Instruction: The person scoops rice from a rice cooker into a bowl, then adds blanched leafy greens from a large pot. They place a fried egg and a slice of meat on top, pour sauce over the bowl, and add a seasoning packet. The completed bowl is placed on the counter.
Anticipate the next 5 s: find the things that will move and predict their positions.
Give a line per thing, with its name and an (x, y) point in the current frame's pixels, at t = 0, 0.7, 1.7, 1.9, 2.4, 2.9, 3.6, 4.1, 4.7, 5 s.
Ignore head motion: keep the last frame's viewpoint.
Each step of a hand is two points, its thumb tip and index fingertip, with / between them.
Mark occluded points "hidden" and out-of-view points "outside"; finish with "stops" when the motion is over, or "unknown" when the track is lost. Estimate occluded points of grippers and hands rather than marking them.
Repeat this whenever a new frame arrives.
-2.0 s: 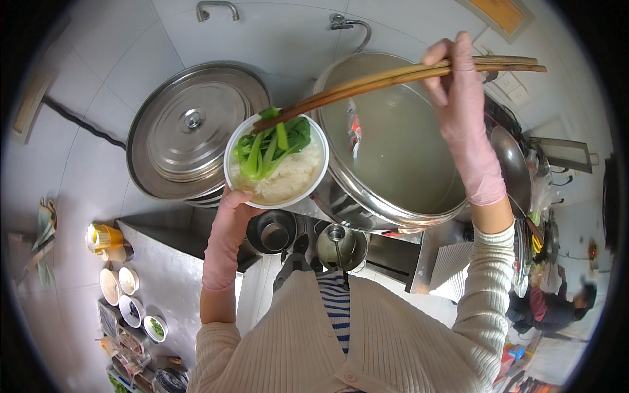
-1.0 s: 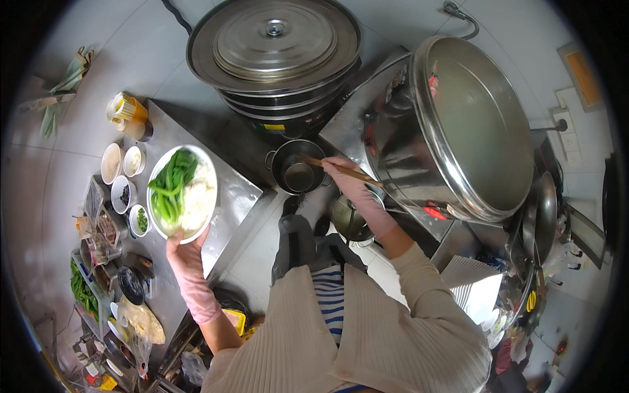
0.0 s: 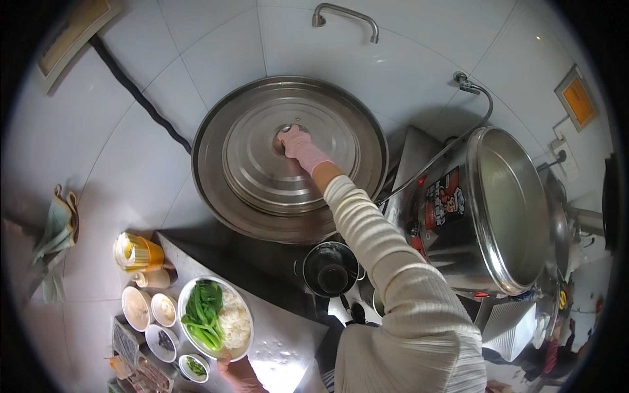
white bowl of rice and greens: (215, 318) (212, 323) (360, 329) (405, 329) (484, 376) outside hidden hidden hidden hidden
large steel pot lid: (291, 143) (352, 83) (512, 193) (519, 197) (549, 306) hidden hidden hidden hidden hidden
left hand: (224, 355)/(214, 327) (222, 371)/(210, 335) (338, 375)/(333, 335) (375, 375)/(371, 330) (480, 381)/(484, 365) outside unknown
right hand: (287, 145)/(283, 137) (359, 74)/(339, 56) (522, 193)/(519, 180) (535, 204)/(534, 177) (485, 391)/(492, 384) outside outside outside unknown

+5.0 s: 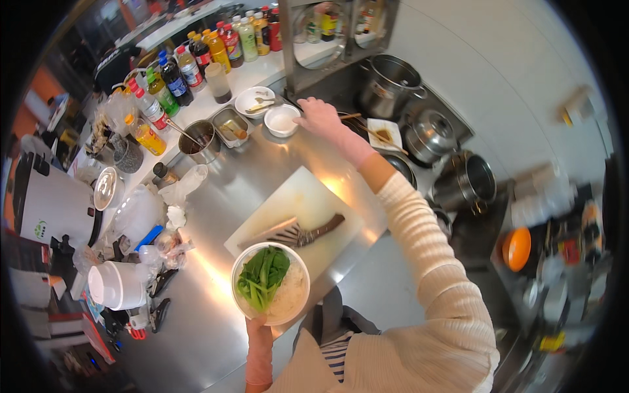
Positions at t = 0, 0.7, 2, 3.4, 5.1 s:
white bowl of rice and greens: (270, 284) (309, 240) (364, 201) (359, 199) (367, 191)
metal tongs: (263, 103) (370, 90) (402, 196) (398, 178) (409, 184)
fried egg: hidden (403, 155) (381, 187) (382, 178) (390, 182)
left hand: (263, 317)/(252, 291) (315, 272)/(296, 257) (380, 216)/(358, 211) (373, 216)/(353, 208) (379, 205)/(361, 199)
right hand: (297, 124)/(302, 106) (383, 107)/(384, 106) (406, 205)/(406, 207) (395, 186)/(399, 183) (407, 192)/(410, 189)

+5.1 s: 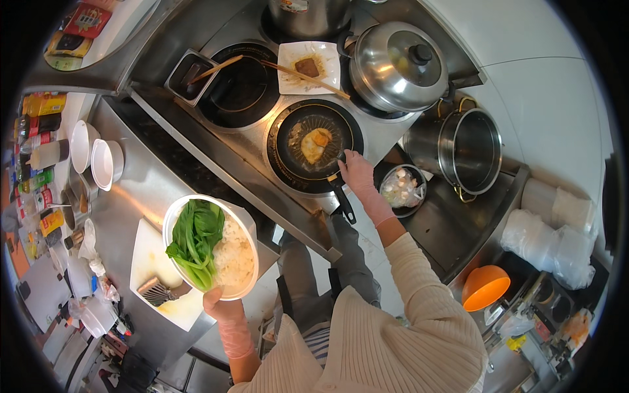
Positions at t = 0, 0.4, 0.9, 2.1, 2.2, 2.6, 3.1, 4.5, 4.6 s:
white bowl of rice and greens: (210, 248) (211, 241) (205, 231) (174, 243) (166, 248) (138, 247) (132, 251) (143, 267) (146, 265)
metal tongs: (340, 157) (339, 96) (328, 82) (330, 70) (328, 72) (173, 179) (173, 259) (167, 302) (171, 295)
brown slice of meat: (307, 68) (307, 68) (307, 68) (295, 52) (278, 47) (100, 198) (121, 275) (147, 324) (151, 318)
left hand: (213, 290)/(207, 257) (215, 286)/(210, 252) (212, 278)/(204, 247) (194, 279)/(188, 247) (187, 281)/(183, 249) (165, 281)/(149, 245) (160, 282)/(138, 248) (166, 298)/(151, 262) (168, 295)/(153, 261)
right hand: (340, 163)/(347, 158) (346, 111)/(353, 108) (339, 90)/(339, 94) (343, 80)/(341, 83) (345, 80)/(342, 82) (246, 208)/(235, 189) (218, 280)/(213, 253) (213, 307)/(167, 294) (213, 300)/(174, 284)

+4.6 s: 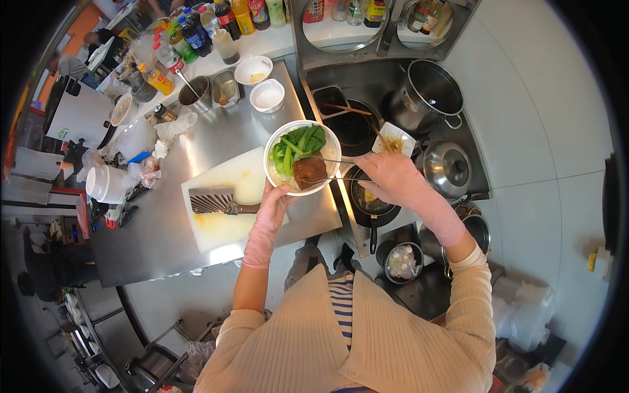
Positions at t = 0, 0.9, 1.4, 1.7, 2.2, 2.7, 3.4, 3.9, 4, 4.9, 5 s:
white bowl of rice and greens: (303, 157) (299, 177) (298, 165) stops
metal tongs: (339, 170) (409, 189) (390, 207) (382, 202) (380, 202) (378, 201) (380, 202) (381, 204) (382, 204) (378, 203) (375, 208)
brown slice of meat: (310, 172) (308, 186) (305, 175) stops
left hand: (286, 186)/(282, 166) (292, 203)/(284, 187) (296, 212)/(289, 202) (345, 222)/(354, 211) (342, 208)/(352, 201) stops
right hand: (363, 184)/(361, 162) (417, 204)/(411, 201) (393, 215)/(391, 217) (385, 210)/(382, 212) (384, 211)/(382, 212) (382, 209)/(379, 211) (384, 211)/(381, 213) stops

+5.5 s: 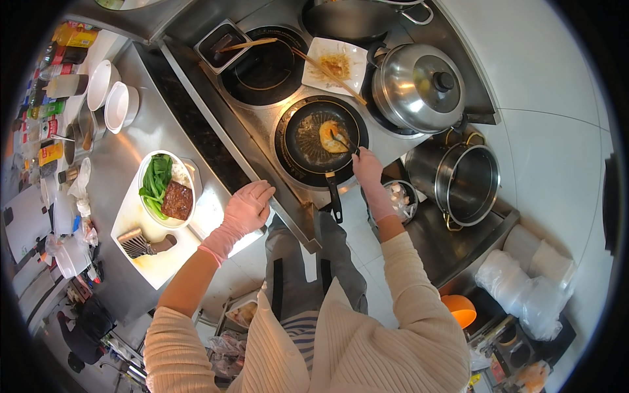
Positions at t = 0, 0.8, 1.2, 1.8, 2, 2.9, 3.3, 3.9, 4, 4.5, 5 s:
metal tongs: (347, 143) (333, 149) (376, 201) (355, 187) (356, 184) (352, 154) (353, 146) (344, 147) (344, 147) (348, 142) (224, 176)
fried egg: (333, 137) (327, 140) (327, 140) (327, 140) (327, 140) (327, 140) (326, 142) (324, 141) (326, 139) (327, 135) (175, 174)
left hand: (263, 202)/(272, 189) (262, 203)/(271, 189) (254, 200)/(265, 190) (251, 196)/(257, 186) (252, 197)/(258, 187) (256, 201)/(269, 192) (258, 203)/(269, 192) (262, 203)/(272, 193) (264, 203)/(272, 192) (267, 208)/(273, 199) (202, 247)/(198, 236)
right hand: (353, 155)/(360, 154) (342, 165)/(348, 156) (359, 199)/(358, 197) (348, 183)/(342, 180) (347, 182)/(342, 181) (355, 172)/(364, 167) (360, 152)/(364, 150) (349, 150)/(352, 146) (350, 149)/(354, 147) (357, 146)/(363, 142) (251, 189)/(256, 180)

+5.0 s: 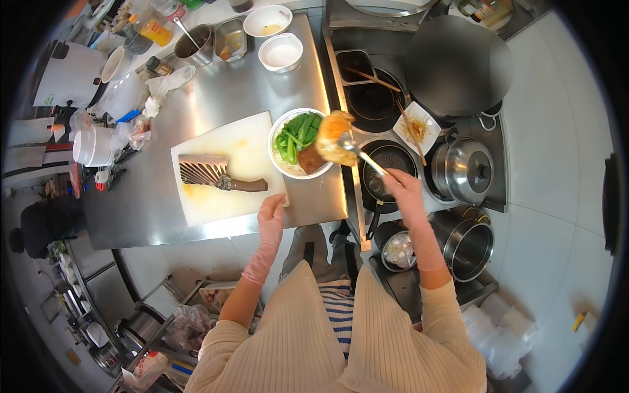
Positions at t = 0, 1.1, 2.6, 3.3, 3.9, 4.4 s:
white bowl of rice and greens: (303, 143) (304, 143) (301, 150) (295, 149) (406, 124) (410, 97)
metal tongs: (370, 161) (331, 164) (275, 23) stops
fried egg: (336, 138) (289, 141) (289, 155) (266, 152) (329, 123) (343, 107)
brown slice of meat: (312, 159) (314, 156) (315, 161) (306, 164) (420, 140) (422, 114)
metal ladle: hidden hidden hidden hidden (469, 97) (450, 100)
left hand: (281, 207)/(283, 195) (285, 172)/(279, 161) (297, 176)/(298, 164) (296, 190)/(291, 183) (369, 167)/(352, 135) (375, 142)/(364, 120)
right hand: (385, 179)/(382, 176) (340, 177)/(350, 172) (285, 27)/(290, 30) (388, 76)/(395, 76) (483, 103)/(478, 102) (454, 92)/(453, 96)

